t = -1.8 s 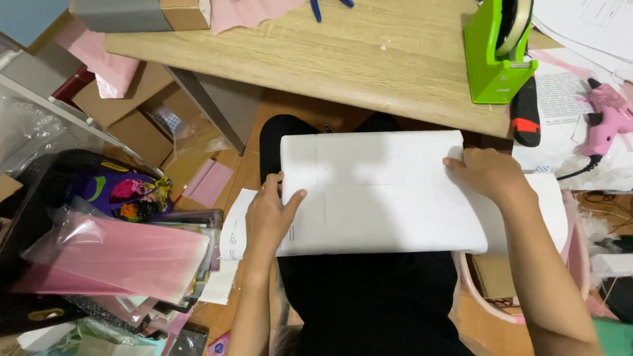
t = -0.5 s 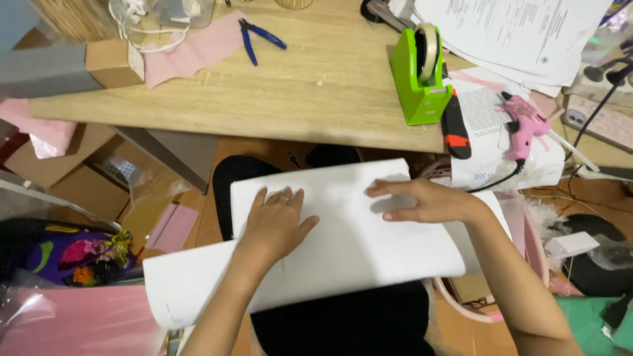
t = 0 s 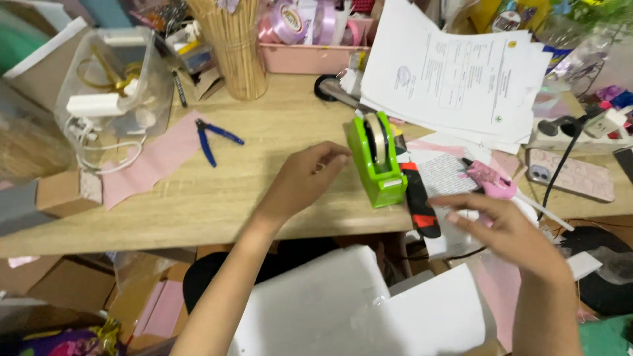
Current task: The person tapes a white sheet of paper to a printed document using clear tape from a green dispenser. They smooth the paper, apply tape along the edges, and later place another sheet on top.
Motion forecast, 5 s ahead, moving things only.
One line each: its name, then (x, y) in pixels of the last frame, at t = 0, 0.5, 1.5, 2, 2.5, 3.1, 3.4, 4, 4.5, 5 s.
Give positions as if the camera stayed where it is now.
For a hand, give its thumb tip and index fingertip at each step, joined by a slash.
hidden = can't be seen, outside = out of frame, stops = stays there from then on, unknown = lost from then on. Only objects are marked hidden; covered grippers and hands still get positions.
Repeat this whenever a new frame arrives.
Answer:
stack of printed documents: (457, 77) (407, 79) (330, 87) (214, 188) (195, 198) (196, 188) (211, 228) stops
hole-punched white sheet: (455, 74) (404, 78) (333, 85) (226, 183) (218, 186) (225, 175) (224, 174) (222, 170) (211, 201) (275, 321)
left hand: (344, 159)/(351, 157) (336, 86)/(331, 83) (185, 112)/(198, 99) (136, 272)/(144, 258) (137, 260)/(144, 253) (198, 249)/(194, 230) (199, 236)/(198, 228) (131, 234)/(135, 235) outside outside
right hand: (454, 218)/(435, 202) (469, 66)/(504, 64) (408, 44)/(424, 39) (267, 131)/(268, 112) (253, 175)/(233, 150) (239, 224)/(233, 207) (231, 217)/(229, 205) (276, 169)/(273, 168) (346, 128)/(348, 115) (323, 250)/(319, 222)

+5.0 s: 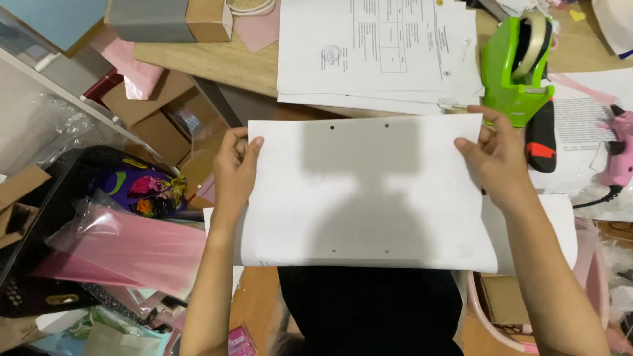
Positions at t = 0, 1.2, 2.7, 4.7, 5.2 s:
hole-punched white sheet: (364, 191) (258, 196) (266, 181) (266, 196) (266, 198)
left hand: (257, 138)/(254, 137) (195, 241)/(193, 220) (317, 213)/(306, 182) (320, 215)/(323, 189) (319, 212)/(321, 187)
right hand: (461, 138)/(472, 110) (347, 219)/(336, 208) (312, 203)/(312, 163) unknown

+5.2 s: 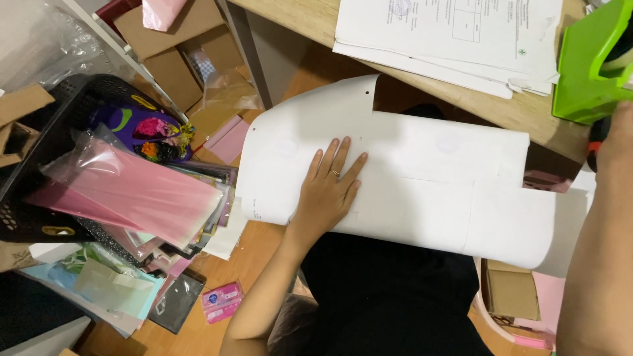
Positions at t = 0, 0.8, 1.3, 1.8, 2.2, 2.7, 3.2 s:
hole-punched white sheet: (305, 155) (304, 154) (304, 149) (304, 146) (305, 145) (303, 142) (307, 147)
strip of clear tape: hidden (449, 134) (359, 152) (355, 158) (359, 161) (368, 147) hidden
left hand: (358, 179)/(366, 153) (357, 185)/(356, 151) (358, 188)/(353, 172) (357, 187)/(350, 172) (357, 187)/(350, 171) (356, 182)/(351, 170) (361, 183)/(370, 157)
right hand: (626, 99)/(624, 109) (450, 133)/(451, 132) (378, 150)/(380, 159) (369, 147)/(366, 154) (364, 163)/(363, 153) (365, 145)/(380, 117) outside

